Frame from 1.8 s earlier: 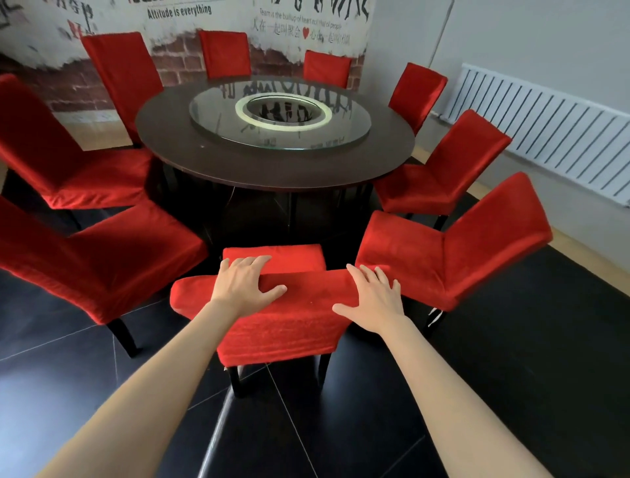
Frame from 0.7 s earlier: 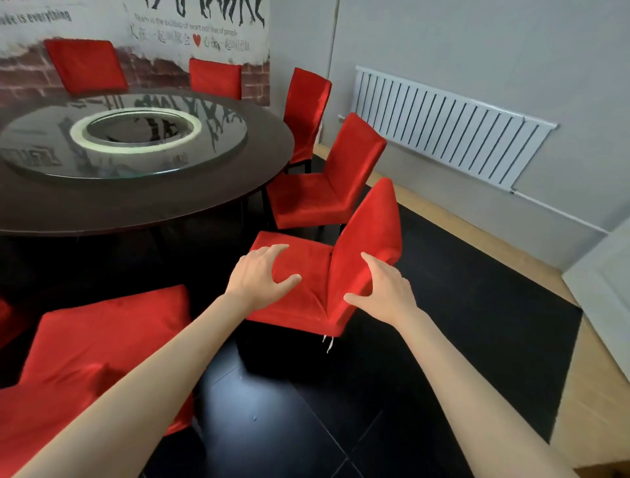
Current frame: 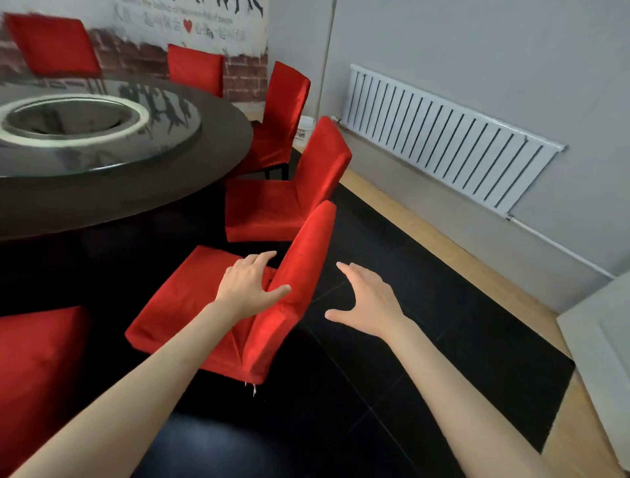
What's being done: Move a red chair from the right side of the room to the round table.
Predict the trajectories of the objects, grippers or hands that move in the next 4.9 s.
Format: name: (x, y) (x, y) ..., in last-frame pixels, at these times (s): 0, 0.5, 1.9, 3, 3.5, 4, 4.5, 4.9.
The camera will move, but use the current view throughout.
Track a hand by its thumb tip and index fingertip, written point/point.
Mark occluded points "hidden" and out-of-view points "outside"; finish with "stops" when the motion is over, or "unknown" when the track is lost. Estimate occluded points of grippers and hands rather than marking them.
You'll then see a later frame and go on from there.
red fabric-covered chair: (251, 310) (251, 310) (251, 310) (264, 288) (270, 288) (258, 283) (243, 276) (241, 275)
left hand: (290, 285)/(273, 249) (315, 258)/(291, 235) (310, 253)/(280, 253) (314, 261)/(286, 271) (315, 268)/(281, 275) (291, 263)/(258, 271) (261, 256)/(231, 267) (257, 256)/(228, 267)
right hand: (326, 309)/(340, 259) (349, 262)/(349, 225) (327, 240)/(299, 220) (321, 249)/(308, 230) (326, 257)/(315, 235) (309, 253)/(297, 233) (289, 249)/(278, 228) (286, 250)/(276, 229)

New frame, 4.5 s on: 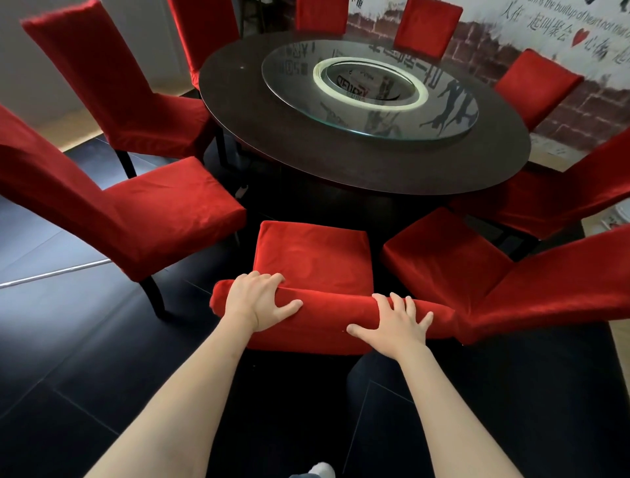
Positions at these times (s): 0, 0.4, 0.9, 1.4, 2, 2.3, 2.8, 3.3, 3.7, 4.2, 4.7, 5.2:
left hand: (300, 297)/(280, 277) (298, 292)/(280, 273) (308, 295)/(292, 261) (390, 329)/(375, 284) (593, 396)/(558, 344) (604, 379)/(569, 332) outside/(601, 282) (594, 307)/(560, 278) (463, 322)/(437, 297) (372, 299)/(347, 282) (344, 292)/(323, 281) (338, 296)/(315, 287)
right hand: (347, 324)/(375, 291) (344, 321)/(372, 289) (375, 327)/(401, 281) (477, 394)/(515, 339) outside outside outside outside (524, 357)/(517, 296) (421, 342)/(419, 282) (381, 332)/(394, 289) (377, 333)/(393, 299)

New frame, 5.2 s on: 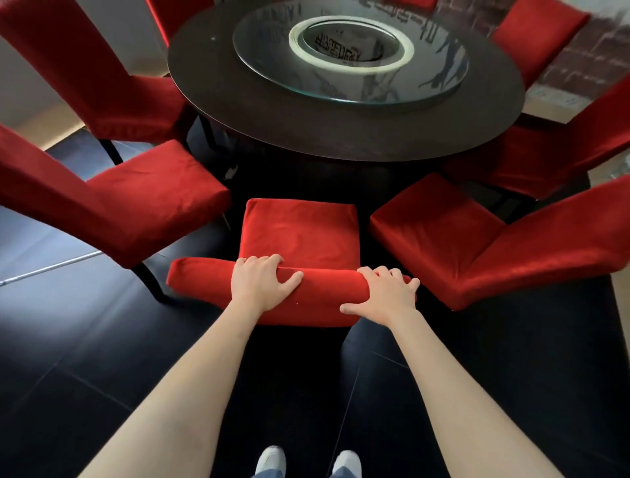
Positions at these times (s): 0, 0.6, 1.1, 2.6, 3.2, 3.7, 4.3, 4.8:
red fabric-covered chair: (297, 268) (298, 271) (293, 281) stops
left hand: (298, 270)/(280, 262) (292, 272)/(275, 262) (389, 265)/(369, 247) outside outside/(596, 212) (613, 217)/(581, 222) (613, 220)/(581, 230) outside/(586, 231)
right hand: (338, 304)/(358, 270) (333, 308)/(355, 268) (468, 320)/(501, 262) outside outside outside/(615, 187) outside/(615, 200) outside/(621, 204)

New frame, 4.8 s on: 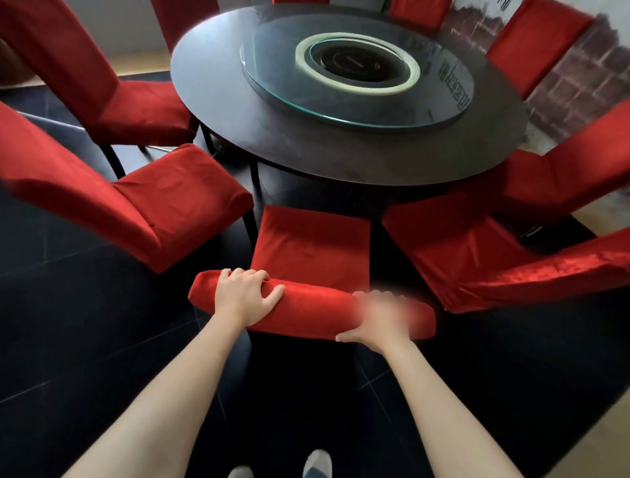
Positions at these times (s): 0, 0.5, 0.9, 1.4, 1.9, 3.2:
red fabric-covered chair: (313, 284) (322, 281) (325, 279) (323, 277) (322, 273) (317, 274)
left hand: (280, 284)/(265, 279) (300, 279)/(280, 278) (306, 277)/(287, 273) (306, 273)/(288, 271) (303, 264)/(285, 261) (295, 265)/(277, 254)
right hand: (333, 335)/(353, 295) (356, 326)/(366, 285) (362, 321)/(371, 280) (361, 317)/(374, 284) (355, 309)/(372, 279) (348, 312)/(363, 276)

